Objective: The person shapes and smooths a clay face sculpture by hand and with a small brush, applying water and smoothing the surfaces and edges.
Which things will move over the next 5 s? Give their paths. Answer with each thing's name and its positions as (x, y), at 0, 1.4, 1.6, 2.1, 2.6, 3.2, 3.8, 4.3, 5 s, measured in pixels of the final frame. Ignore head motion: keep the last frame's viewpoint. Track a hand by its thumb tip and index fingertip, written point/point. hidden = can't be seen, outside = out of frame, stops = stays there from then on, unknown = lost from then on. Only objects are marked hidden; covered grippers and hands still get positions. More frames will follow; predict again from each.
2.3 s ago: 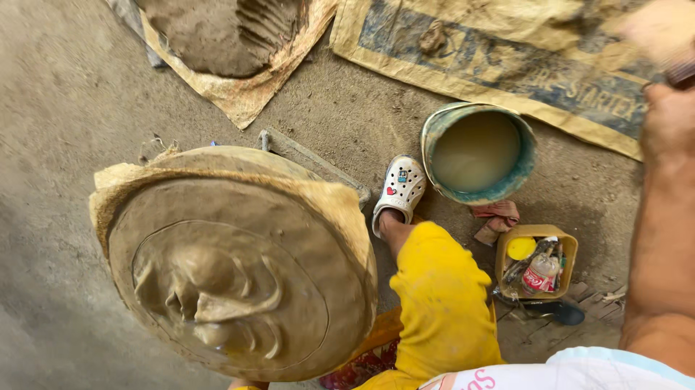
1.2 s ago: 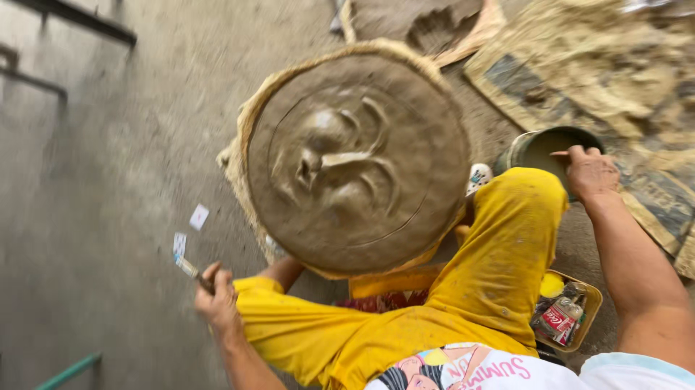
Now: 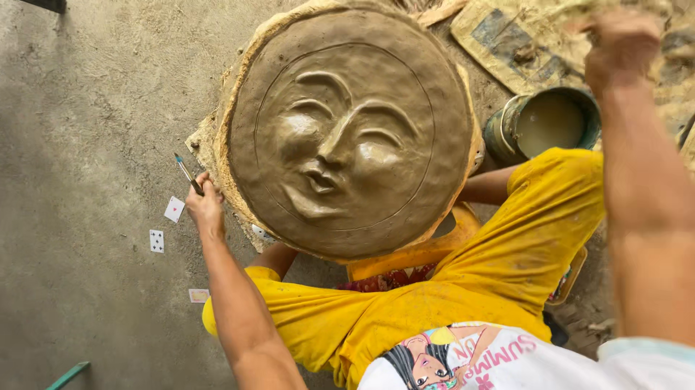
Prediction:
small paintbrush with blue and white tip: (189, 174) (212, 199) (227, 218) (222, 240) (241, 230) (202, 218) (193, 193) (235, 212) (220, 206)
small orange smoothing sponge: (586, 26) (429, 72) (437, 80) (448, 95) (443, 100) (438, 102) (437, 104) stops
left hand: (209, 191)/(210, 183) (235, 196)/(223, 188) (250, 214)/(239, 203) (243, 237)/(222, 233) (258, 224)/(269, 214) (222, 217)/(205, 217) (211, 193)/(194, 195) (249, 203)/(266, 195) (232, 201)/(248, 198)
right hand: (607, 30)/(581, 23) (448, 73)/(427, 66) (452, 78)/(437, 72) (464, 95)/(447, 87) (462, 103)/(443, 91) (453, 105)/(439, 95) (449, 104)/(437, 98) (457, 108)/(442, 98) (460, 113)/(441, 100)

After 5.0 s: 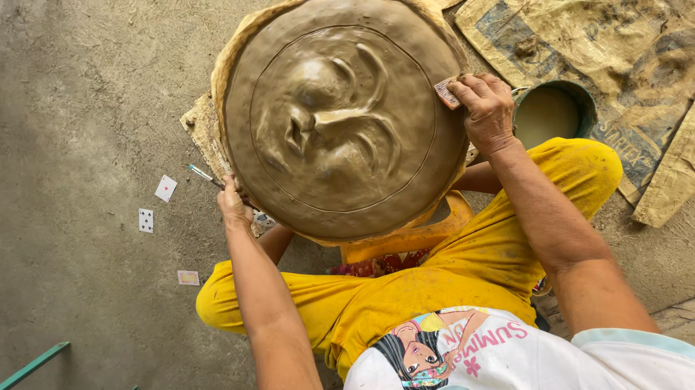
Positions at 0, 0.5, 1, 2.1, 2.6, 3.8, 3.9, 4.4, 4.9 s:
round clay face sculpture on cloth-covered turntable: (342, 117) (340, 114) (342, 108) (350, 93) (348, 107) (348, 101) stops
small paintbrush with blue and white tip: (210, 179) (279, 237) (212, 262) (228, 238) (226, 238) (224, 236) (226, 229) (214, 156) (279, 226)
small orange smoothing sponge: (450, 92) (447, 100) (629, 35) hidden (457, 76) (449, 85) stops
left hand: (222, 174)/(239, 173) (284, 224)/(297, 214) (210, 244)/(213, 232) (223, 224)/(223, 209) (221, 223)/(224, 205) (218, 224)/(221, 206) (219, 215)/(222, 199) (226, 151)/(246, 149) (271, 213)/(285, 202)
right hand: (469, 99)/(452, 83) (465, 103)/(451, 89) (633, 42)/(638, 31) (652, 179)/(645, 184) (469, 76)/(458, 64) (465, 90)/(448, 75) stops

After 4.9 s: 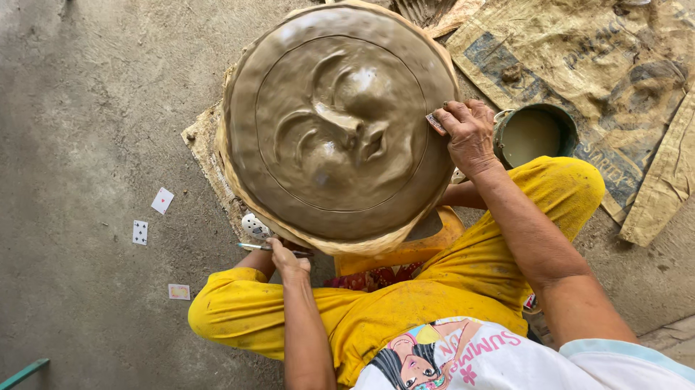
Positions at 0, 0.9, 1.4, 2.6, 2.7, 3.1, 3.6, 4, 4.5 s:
small paintbrush with blue and white tip: (268, 249) (245, 262) (249, 255) (215, 183) (228, 199) (224, 230) (281, 249) (182, 255) (169, 252)
small orange smoothing sponge: (438, 122) (433, 124) (432, 129) (435, 131) (435, 132) (436, 130) (433, 130) (433, 127) (485, 100)
left hand: (261, 236)/(276, 225) (237, 251)/(257, 240) (241, 245)/(255, 231) (227, 178)/(249, 166) (237, 194)/(259, 177) (238, 222)/(248, 222) (276, 236)/(292, 216) (177, 240)/(191, 229) (165, 239)/(175, 228)
right hand: (452, 126)/(438, 113) (448, 128)/(432, 114) (443, 130)/(431, 118) (450, 133)/(436, 119) (447, 131)/(436, 120) (451, 132)/(437, 121) (450, 134)/(434, 120) (451, 131)/(435, 116) (477, 105)/(496, 77)

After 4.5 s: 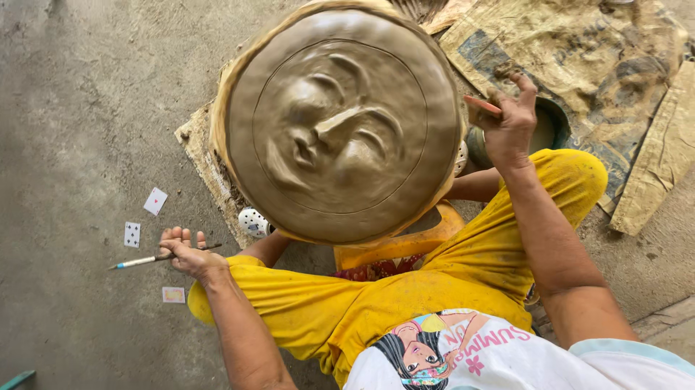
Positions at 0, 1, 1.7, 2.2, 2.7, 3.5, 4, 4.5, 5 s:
small paintbrush with blue and white tip: (163, 257) (171, 251) (172, 246) (172, 241) (171, 231) (246, 239) (160, 212) (168, 216) (180, 197)
small orange smoothing sponge: (483, 105) (445, 134) (443, 135) (443, 134) (447, 133) (440, 130) (446, 135) stops
left hand: (160, 243)/(170, 232) (166, 240)/(179, 226) (167, 234)/(178, 221) (168, 229)/(176, 217) (170, 218)/(173, 209) (253, 225)/(275, 212) (184, 203)/(177, 200) (194, 209)/(196, 206) (206, 193)/(207, 189)
right hand: (476, 109)/(493, 83) (455, 135)/(450, 119) (455, 135)/(449, 120) (456, 137)/(448, 122) (455, 134)/(450, 121) (454, 132)/(447, 119) (463, 136)/(453, 122) (460, 139)/(452, 124) (462, 145)/(451, 129)

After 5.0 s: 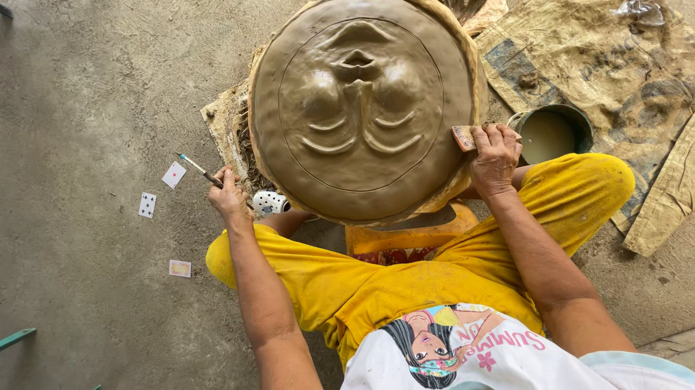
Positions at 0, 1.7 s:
round clay face sculpture on cloth-covered turntable: (364, 108) (387, 116)
small paintbrush with blue and white tip: (203, 172) (313, 200)
left hand: (229, 171)/(229, 168) (320, 210)/(332, 196)
right hand: (484, 144)/(475, 128) (621, 184)/(626, 178)

